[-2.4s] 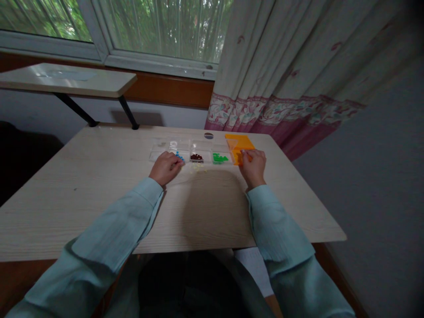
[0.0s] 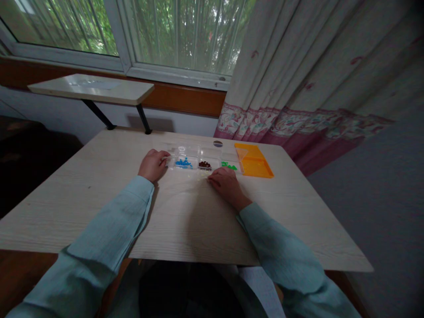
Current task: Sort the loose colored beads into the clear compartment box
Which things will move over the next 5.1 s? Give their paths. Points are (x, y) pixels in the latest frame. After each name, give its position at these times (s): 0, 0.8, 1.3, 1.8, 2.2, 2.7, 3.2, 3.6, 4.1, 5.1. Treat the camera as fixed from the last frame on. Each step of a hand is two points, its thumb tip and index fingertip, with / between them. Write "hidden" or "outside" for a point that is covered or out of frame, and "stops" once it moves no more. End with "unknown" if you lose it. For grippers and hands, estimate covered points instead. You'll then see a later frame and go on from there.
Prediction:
left hand: (166, 160)/(169, 156) (188, 175)/(192, 173) (188, 174)/(192, 173) (196, 179)/(198, 175) (200, 186)/(201, 180) (198, 184)/(196, 182) (178, 163)/(173, 164) (167, 158)/(162, 159) (166, 160)/(164, 159) (197, 180)/(198, 183)
right hand: (210, 180)/(209, 180) (220, 181)/(219, 181) (217, 181)/(217, 182) (209, 176)/(208, 179) (203, 183)/(202, 186) (202, 182)/(201, 186) (211, 180)/(209, 179) (209, 179)/(209, 181) (208, 181)/(207, 182) (201, 183)/(199, 181)

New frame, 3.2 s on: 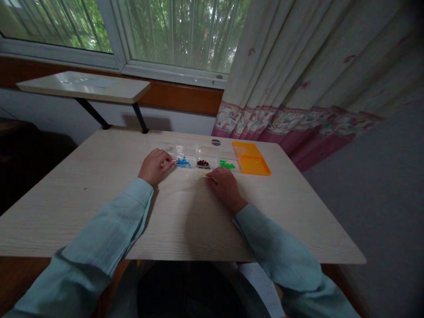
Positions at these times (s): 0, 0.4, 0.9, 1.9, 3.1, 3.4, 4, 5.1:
left hand: (176, 162)/(171, 163) (165, 157)/(160, 159) (164, 159)/(162, 158) (195, 179)/(197, 182) (183, 161)/(186, 164) (175, 159)/(178, 159) (162, 156)/(162, 155) (161, 159)/(165, 155)
right hand: (209, 178)/(207, 177) (207, 178)/(208, 180) (206, 180)/(206, 181) (200, 182)/(197, 179) (202, 180)/(201, 178) (200, 181)/(200, 180) (202, 183)/(202, 184) (218, 175)/(218, 175)

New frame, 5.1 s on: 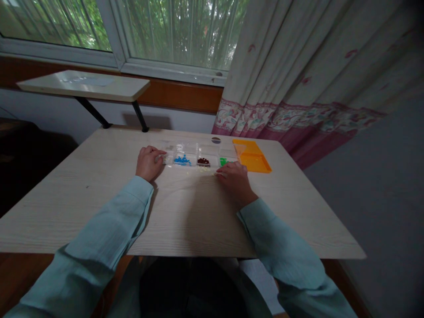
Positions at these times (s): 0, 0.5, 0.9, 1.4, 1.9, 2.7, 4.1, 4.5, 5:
left hand: (162, 158)/(166, 153) (158, 156)/(159, 147) (160, 157)/(161, 148) (163, 158)/(163, 150) (165, 158)/(165, 150) (194, 180)/(198, 171) (194, 176)/(194, 174) (193, 173)/(191, 172) (168, 156)/(167, 157)
right hand: (218, 173)/(219, 173) (215, 175)/(215, 176) (214, 175)/(213, 176) (216, 173)/(215, 175) (215, 175)/(214, 176) (202, 178)/(200, 178) (201, 178)/(199, 176) (200, 179)/(197, 176) (203, 178)/(203, 179)

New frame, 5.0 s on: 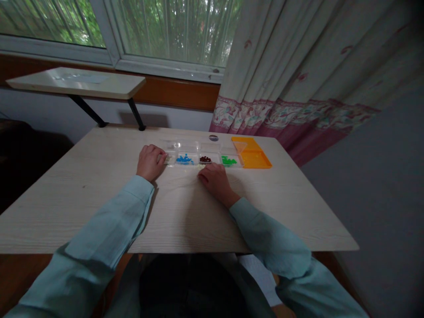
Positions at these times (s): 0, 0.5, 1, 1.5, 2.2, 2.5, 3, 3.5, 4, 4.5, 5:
left hand: (166, 155)/(165, 155) (171, 157)/(172, 156) (194, 178)/(197, 177) (192, 174)/(196, 174) (184, 166)/(185, 166) (169, 157)/(170, 157) (169, 158)/(169, 157) (167, 157)/(167, 156) (166, 158)/(169, 155) (183, 168)/(187, 165) (193, 177)/(195, 175)
right hand: (201, 175)/(201, 177) (200, 173)/(201, 174) (197, 176)/(197, 174) (199, 176)/(193, 173) (202, 173)/(197, 165) (208, 173)/(203, 168) (205, 173)/(203, 173) (206, 173)/(205, 175) (206, 174)/(205, 176) (202, 174)/(203, 175) (197, 177)/(196, 176)

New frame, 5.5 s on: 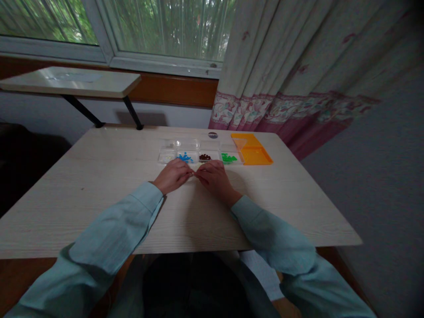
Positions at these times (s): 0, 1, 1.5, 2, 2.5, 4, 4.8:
left hand: (192, 175)/(195, 174) (173, 159)/(175, 159) (164, 155)/(166, 154) (163, 155)/(166, 153) (191, 172)/(195, 170) (188, 171)/(188, 170) (188, 171)/(188, 170)
right hand: (197, 176)/(195, 175) (206, 171)/(206, 172) (205, 172)/(204, 175) (204, 173)/(205, 174) (199, 172)/(199, 173) (206, 170)/(205, 165) (206, 171)/(205, 170)

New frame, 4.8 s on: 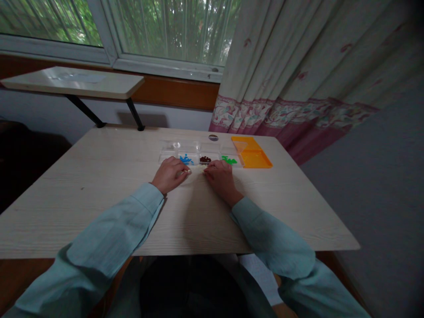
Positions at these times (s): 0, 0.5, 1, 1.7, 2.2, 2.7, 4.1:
left hand: (188, 173)/(188, 172) (189, 173)/(189, 173) (189, 173)/(188, 173) (186, 170)/(186, 169) (179, 164)/(179, 163) (164, 158)/(167, 154) (195, 176)/(195, 173)

